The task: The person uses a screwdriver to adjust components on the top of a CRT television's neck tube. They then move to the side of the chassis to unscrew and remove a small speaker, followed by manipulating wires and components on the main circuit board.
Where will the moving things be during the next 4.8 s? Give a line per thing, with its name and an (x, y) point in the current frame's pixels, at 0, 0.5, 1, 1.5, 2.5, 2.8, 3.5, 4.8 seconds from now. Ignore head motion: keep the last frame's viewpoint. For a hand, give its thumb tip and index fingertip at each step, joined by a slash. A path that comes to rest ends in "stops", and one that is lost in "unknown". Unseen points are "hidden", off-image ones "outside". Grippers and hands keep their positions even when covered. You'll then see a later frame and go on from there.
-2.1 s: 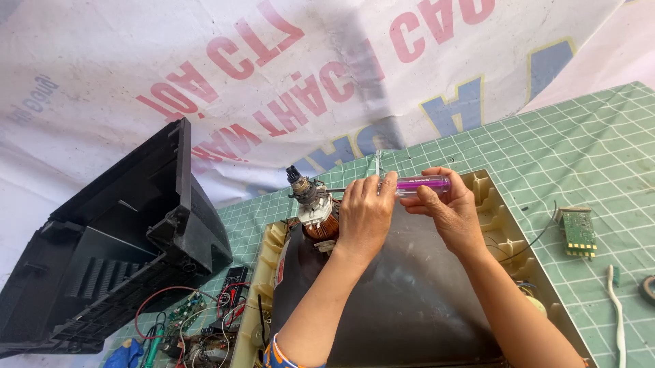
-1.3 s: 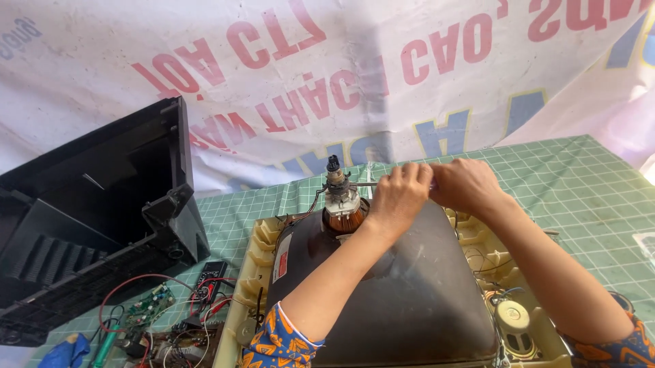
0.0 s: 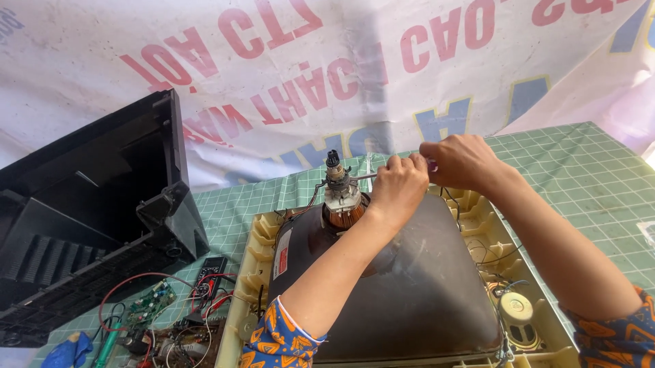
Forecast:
screwdriver with clear purple handle: (405, 170) (408, 169) (407, 165) (411, 169) (415, 171) (413, 172) (418, 171) (447, 252)
left hand: (410, 168)/(410, 158) (412, 165)/(411, 154) (412, 164)/(409, 152) (411, 169)/(410, 157) (414, 173)/(411, 171) (424, 179)/(418, 161) (419, 171)/(418, 167) (338, 201)/(332, 181)
right hand: (437, 166)/(431, 163) (438, 162)/(433, 158) (435, 156)/(438, 147) (439, 165)/(450, 174) (435, 192)/(451, 186) (431, 164)/(450, 162) (437, 180)/(448, 166) (447, 278)/(454, 268)

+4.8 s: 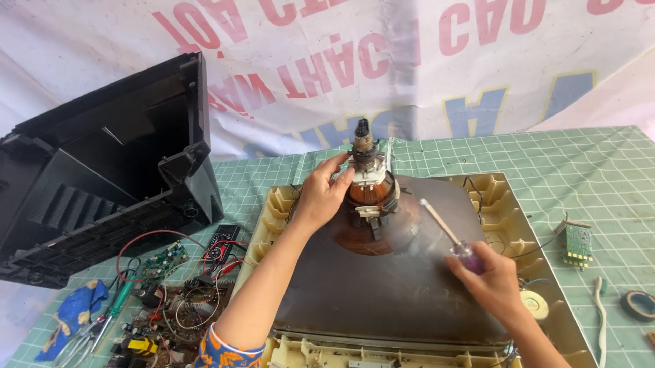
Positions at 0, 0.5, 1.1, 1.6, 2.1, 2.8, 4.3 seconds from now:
screwdriver with clear purple handle: (451, 237) (442, 240) (455, 229) (457, 225) (458, 185) (440, 179) (439, 169)
left hand: (350, 173)/(347, 156) (356, 166)/(365, 154) (358, 165)/(367, 153) (376, 170)/(375, 154) (380, 167)/(370, 150) stops
right hand: (449, 262)/(457, 254) (446, 262)/(457, 252) (452, 253)/(465, 240) (465, 248)/(474, 231) (470, 205)/(475, 183) (454, 196)/(454, 175) (476, 177)/(475, 159)

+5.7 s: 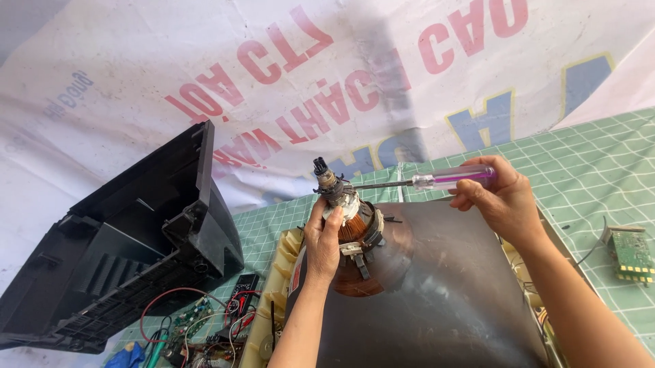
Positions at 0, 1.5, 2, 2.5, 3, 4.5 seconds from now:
screwdriver with clear purple handle: (422, 182) (418, 171) (418, 166) (416, 166) (417, 166) (414, 161)
left hand: (338, 212)/(341, 192) (436, 175)/(420, 163) (430, 163)/(417, 152) (427, 166)/(417, 151) (428, 170)/(418, 150) (440, 154)/(432, 150)
right hand: (461, 186)/(464, 167) (464, 163)/(460, 154) (459, 161)/(459, 142) (457, 164)/(458, 142) (458, 163)/(460, 141) (449, 158)/(454, 145)

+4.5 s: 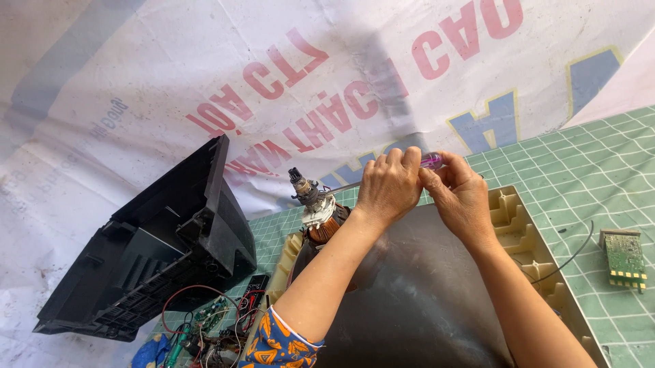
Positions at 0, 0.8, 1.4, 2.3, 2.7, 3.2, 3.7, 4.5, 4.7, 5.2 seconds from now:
left hand: (418, 166)/(409, 162) (413, 179)/(408, 166) (421, 177)/(405, 169) (431, 183)/(410, 177) (414, 174)/(413, 163) (416, 176)/(418, 158) (424, 179)/(412, 167) (423, 184)/(407, 174) (427, 180)/(413, 167) (430, 184)/(418, 174)
right hand: (422, 171)/(430, 157) (428, 169)/(431, 150) (431, 173)/(431, 152) (433, 176)/(435, 159) (429, 174)/(436, 162) (422, 180)/(430, 161) (424, 179)/(431, 153) (425, 180)/(430, 158) (425, 181)/(434, 170) (431, 178)/(438, 161)

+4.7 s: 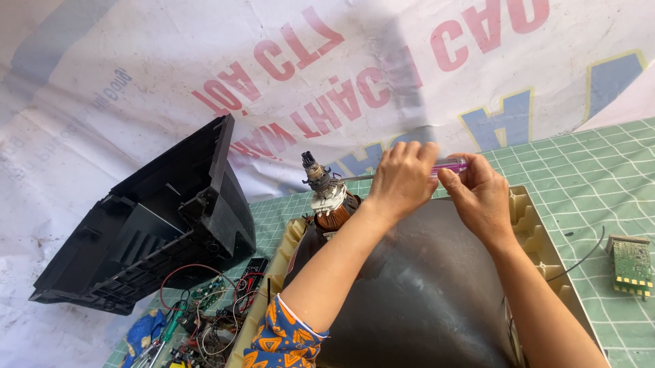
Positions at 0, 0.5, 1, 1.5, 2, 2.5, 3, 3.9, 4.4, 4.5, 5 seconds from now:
left hand: (439, 171)/(426, 157) (442, 175)/(430, 164) (424, 156)/(413, 156) (428, 166)/(418, 156) (419, 157)/(417, 147) (425, 161)/(415, 146) (418, 158)/(413, 157) (416, 159)/(409, 155) (411, 158)/(405, 157) (411, 157)/(405, 155) (413, 159)/(410, 154)
right hand: (439, 171)/(449, 161) (446, 169)/(454, 151) (439, 161)/(452, 135) (443, 163)/(443, 138) (441, 160)/(442, 143) (438, 161)/(442, 148) (433, 161)/(444, 139) (432, 166)/(438, 145) (427, 163)/(436, 158) (426, 163)/(437, 145) (423, 164)/(436, 158)

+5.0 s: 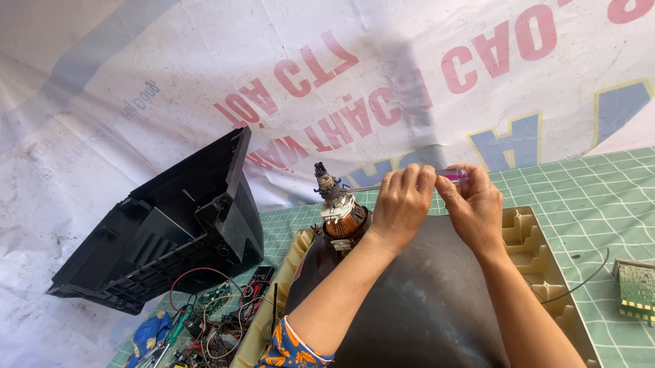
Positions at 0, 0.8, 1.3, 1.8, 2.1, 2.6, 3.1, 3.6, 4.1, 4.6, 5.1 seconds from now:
screwdriver with clear purple handle: (413, 182) (413, 183) (415, 182) (413, 184) (414, 186) (414, 187) (416, 183) (415, 185) (415, 183) (411, 186) (404, 202)
left hand: (426, 173)/(424, 168) (428, 177)/(423, 168) (423, 182)/(421, 172) (420, 179)/(419, 172) (419, 189)/(419, 180) (425, 182)/(417, 186) (425, 180)/(417, 180) (422, 177)/(418, 174) (429, 186)/(420, 171) (425, 190)/(417, 177) (337, 350)/(326, 319)
right hand: (436, 178)/(448, 173) (436, 184)/(447, 168) (439, 181)/(446, 164) (438, 178)/(444, 174) (438, 183)/(443, 171) (439, 181)/(444, 175) (440, 181)/(448, 167) (437, 180)/(447, 172) (437, 184)/(446, 170) (436, 184)/(448, 179) (435, 208)/(440, 197)

